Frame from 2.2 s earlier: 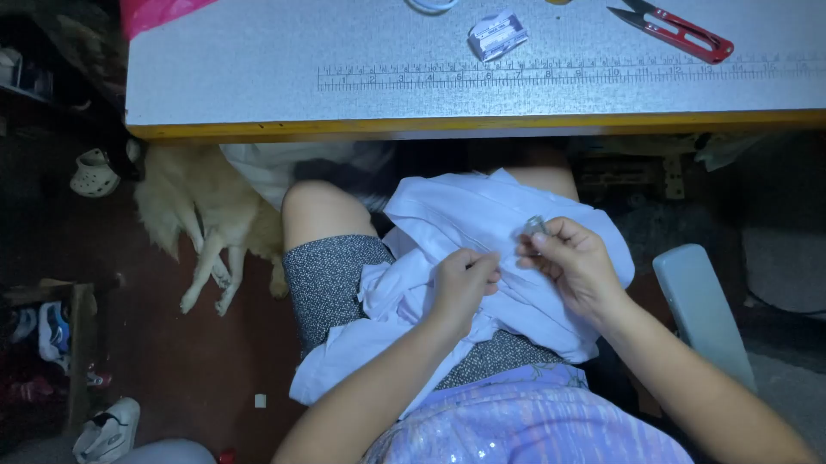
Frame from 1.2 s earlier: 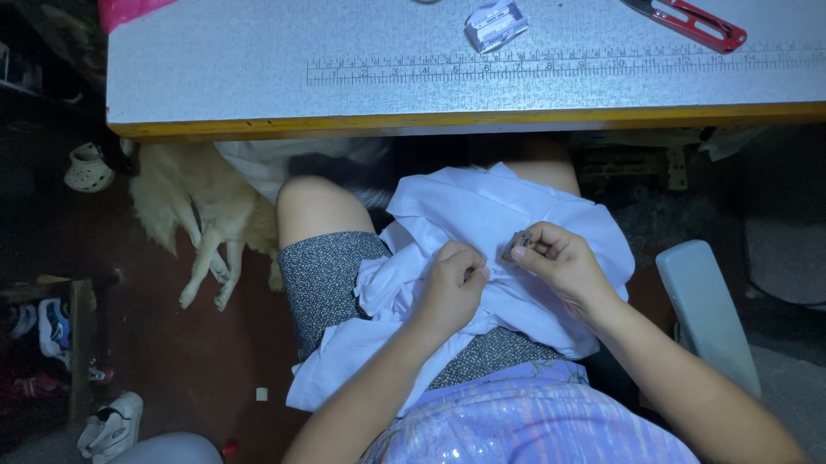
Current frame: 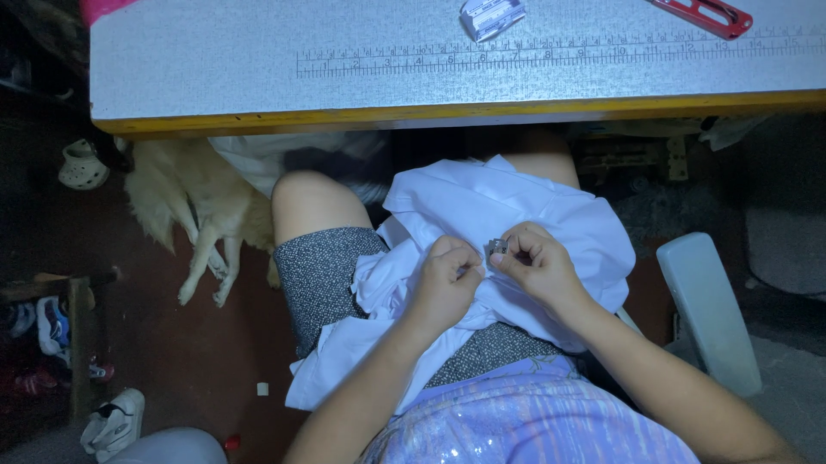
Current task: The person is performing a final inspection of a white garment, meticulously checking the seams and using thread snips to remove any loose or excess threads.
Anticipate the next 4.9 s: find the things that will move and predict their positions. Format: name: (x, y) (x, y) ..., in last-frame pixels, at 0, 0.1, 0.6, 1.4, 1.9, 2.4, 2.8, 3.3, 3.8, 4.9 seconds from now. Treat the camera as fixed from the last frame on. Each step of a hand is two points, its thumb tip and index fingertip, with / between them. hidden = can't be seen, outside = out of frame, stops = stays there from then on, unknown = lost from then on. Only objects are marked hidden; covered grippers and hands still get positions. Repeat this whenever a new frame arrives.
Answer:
metal razor blade: (494, 249) (494, 249) (492, 250) (528, 213) (499, 241) (493, 246) (490, 249) (488, 248) (485, 251) (512, 233)
left hand: (477, 268)/(480, 269) (475, 268)/(480, 269) (475, 268)/(479, 270) (478, 261)/(481, 261) (466, 266)/(477, 270) (462, 266)/(476, 270) (461, 265)/(475, 271) (460, 268)/(472, 272) (458, 268)/(467, 276) (480, 254)/(477, 258)
right hand: (492, 253)/(506, 265) (492, 253)/(508, 266) (490, 255)/(507, 267) (513, 223)/(525, 220) (500, 246)/(503, 252) (490, 252)/(499, 261) (489, 251)/(498, 263) (488, 250)/(503, 266) (486, 250)/(497, 266) (506, 230)/(517, 247)

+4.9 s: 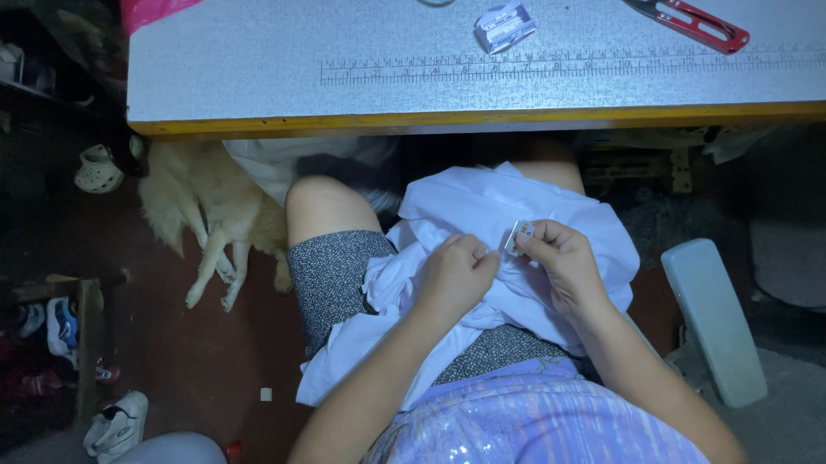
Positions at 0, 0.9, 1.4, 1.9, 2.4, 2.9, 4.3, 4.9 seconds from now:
metal razor blade: (519, 236) (492, 248) (495, 244) (488, 248) (507, 235) (486, 245) (508, 229) (481, 240)
left hand: (487, 255)/(484, 260) (469, 264)/(474, 268) (462, 265)/(469, 271) (458, 265)/(464, 275) (473, 256)/(476, 263) (461, 259)/(467, 261) (470, 257)/(470, 257) (457, 254)/(464, 258)
right hand: (513, 232)/(524, 249) (490, 246)/(504, 265) (493, 243)/(503, 262) (486, 247)/(499, 264) (502, 237)/(510, 251) (485, 245)/(497, 260) (503, 226)/(510, 241) (479, 239)/(494, 260)

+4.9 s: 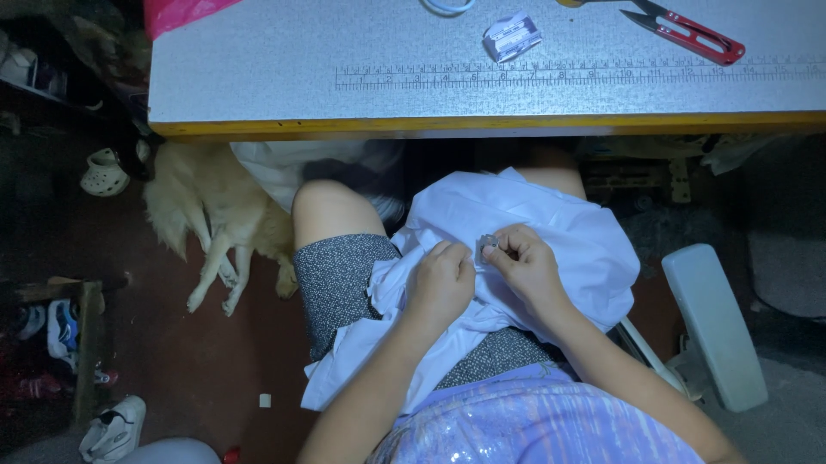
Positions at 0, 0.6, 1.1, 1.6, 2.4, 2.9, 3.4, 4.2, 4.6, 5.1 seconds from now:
metal razor blade: (487, 245) (483, 244) (481, 245) (502, 236) (476, 241) (476, 240) (470, 241) (490, 231) (476, 236) (465, 237)
left hand: (463, 259)/(469, 263) (457, 261)/(465, 266) (450, 265)/(455, 275) (450, 264)/(456, 276) (452, 257)/(458, 255) (448, 259)/(453, 266) (442, 261)/(446, 273) (450, 254)/(451, 263) (444, 256)/(450, 256) (441, 259)/(448, 260)
right hand: (484, 244)/(499, 264) (481, 241)/(493, 262) (480, 243)/(492, 262) (496, 232)/(509, 248) (474, 239)/(483, 255) (474, 240)/(483, 254) (467, 244)/(480, 255) (481, 232)/(493, 250) (469, 236)/(483, 253) (463, 237)/(475, 254)

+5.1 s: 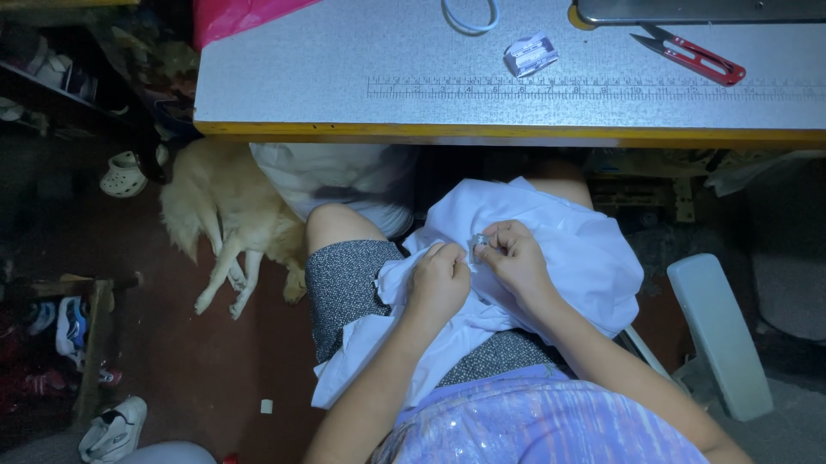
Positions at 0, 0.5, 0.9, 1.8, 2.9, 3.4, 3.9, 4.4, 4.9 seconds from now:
white garment: (490, 273) (490, 274) (490, 276) (500, 270) (508, 266) (514, 267) (513, 269) (514, 275) (513, 282)
metal razor blade: (479, 244) (478, 242) (569, 185) (616, 81) (616, 81) (616, 81) (616, 81) (625, 135) (570, 217)
left hand: (456, 262)/(463, 264) (451, 265)/(456, 268) (458, 263)/(461, 267) (468, 227)/(456, 169) (573, 293)/(580, 275) (514, 293)/(501, 290) (587, 327)/(585, 266) (558, 374)/(559, 346) (545, 242)/(520, 252)
right hand: (478, 242)/(489, 258) (476, 245)/(488, 259) (575, 189)/(572, 194) (576, 256)/(577, 238) (560, 220)/(563, 196) (619, 235)/(615, 207) (644, 188)/(636, 157) (662, 126)/(648, 126) (571, 227)/(577, 215)

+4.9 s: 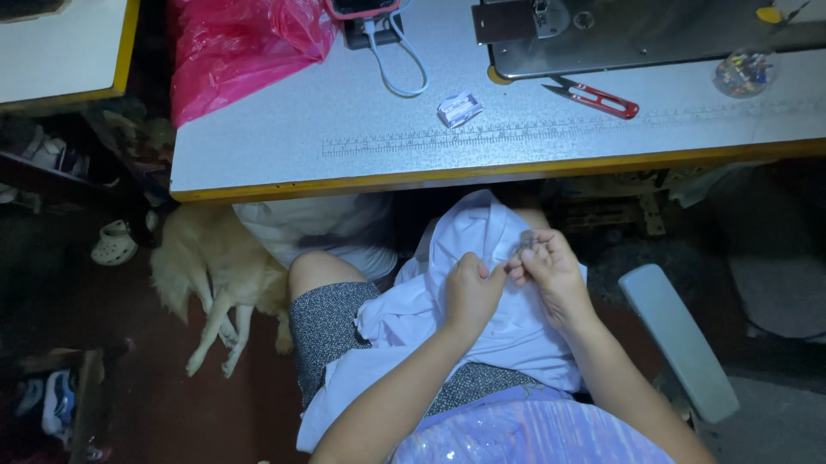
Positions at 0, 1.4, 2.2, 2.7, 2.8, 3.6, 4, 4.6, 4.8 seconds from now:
white garment: (480, 307) (486, 304) (483, 305) (490, 301) (490, 303) (489, 299) (467, 303) stops
metal razor blade: (527, 241) (515, 264) (504, 272) (526, 245) (551, 210) (546, 113) stops
red thread snips: (596, 98) (596, 98) (596, 98) (596, 98) (596, 98) (612, 85) (511, 301) (501, 307) (503, 305)
left hand: (505, 266)/(484, 278) (481, 277)/(483, 292) (484, 275)/(481, 283) (485, 290)/(488, 265) (483, 290)/(489, 263) (488, 284)/(491, 258) (470, 278)/(467, 241) (465, 283)/(463, 246) (466, 283)/(462, 245)
right hand: (524, 250)/(529, 238) (516, 274)/(511, 275) (507, 278)/(511, 282) (525, 249)/(529, 253) (556, 210)/(549, 213) (629, 92)/(629, 98) (512, 273)/(485, 285) (498, 282)/(472, 302) (497, 281)/(472, 299)

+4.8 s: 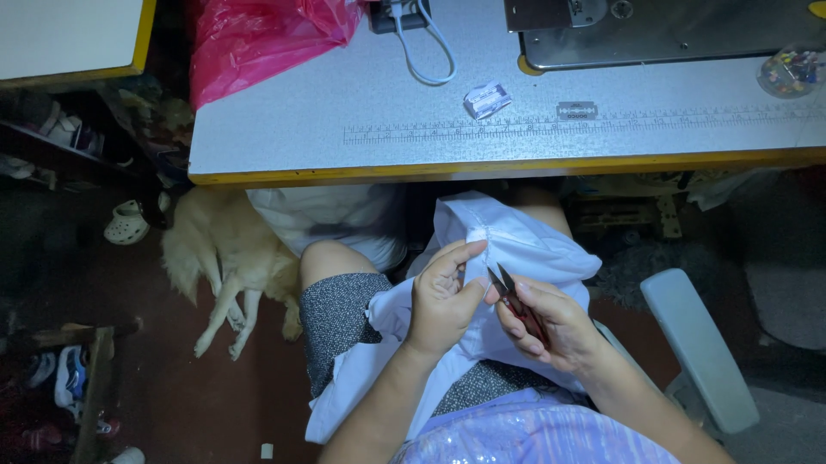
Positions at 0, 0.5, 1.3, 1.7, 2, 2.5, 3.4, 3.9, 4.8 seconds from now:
metal razor blade: (577, 110) (577, 110) (577, 110) (577, 110) (577, 110) (577, 110) (577, 110) (577, 110) (573, 158)
red thread snips: (520, 305) (516, 303) (514, 300) (536, 296) (534, 255) (537, 267) (546, 262) (561, 231) (677, 75)
left hand: (483, 281)/(481, 242) (482, 273)/(483, 246) (481, 274)/(480, 250) (478, 279)/(477, 251) (483, 283)/(490, 242) (490, 277)/(489, 279) (479, 271)/(478, 286) (464, 269)/(463, 279) (455, 271)/(449, 271)
right hand: (516, 280)/(488, 298) (518, 279)/(488, 295) (516, 276)/(491, 292) (538, 269)/(514, 281) (503, 266)/(520, 251) (504, 272)/(523, 269) (504, 263)/(529, 261) (538, 237)/(563, 199) (586, 159)/(586, 152)

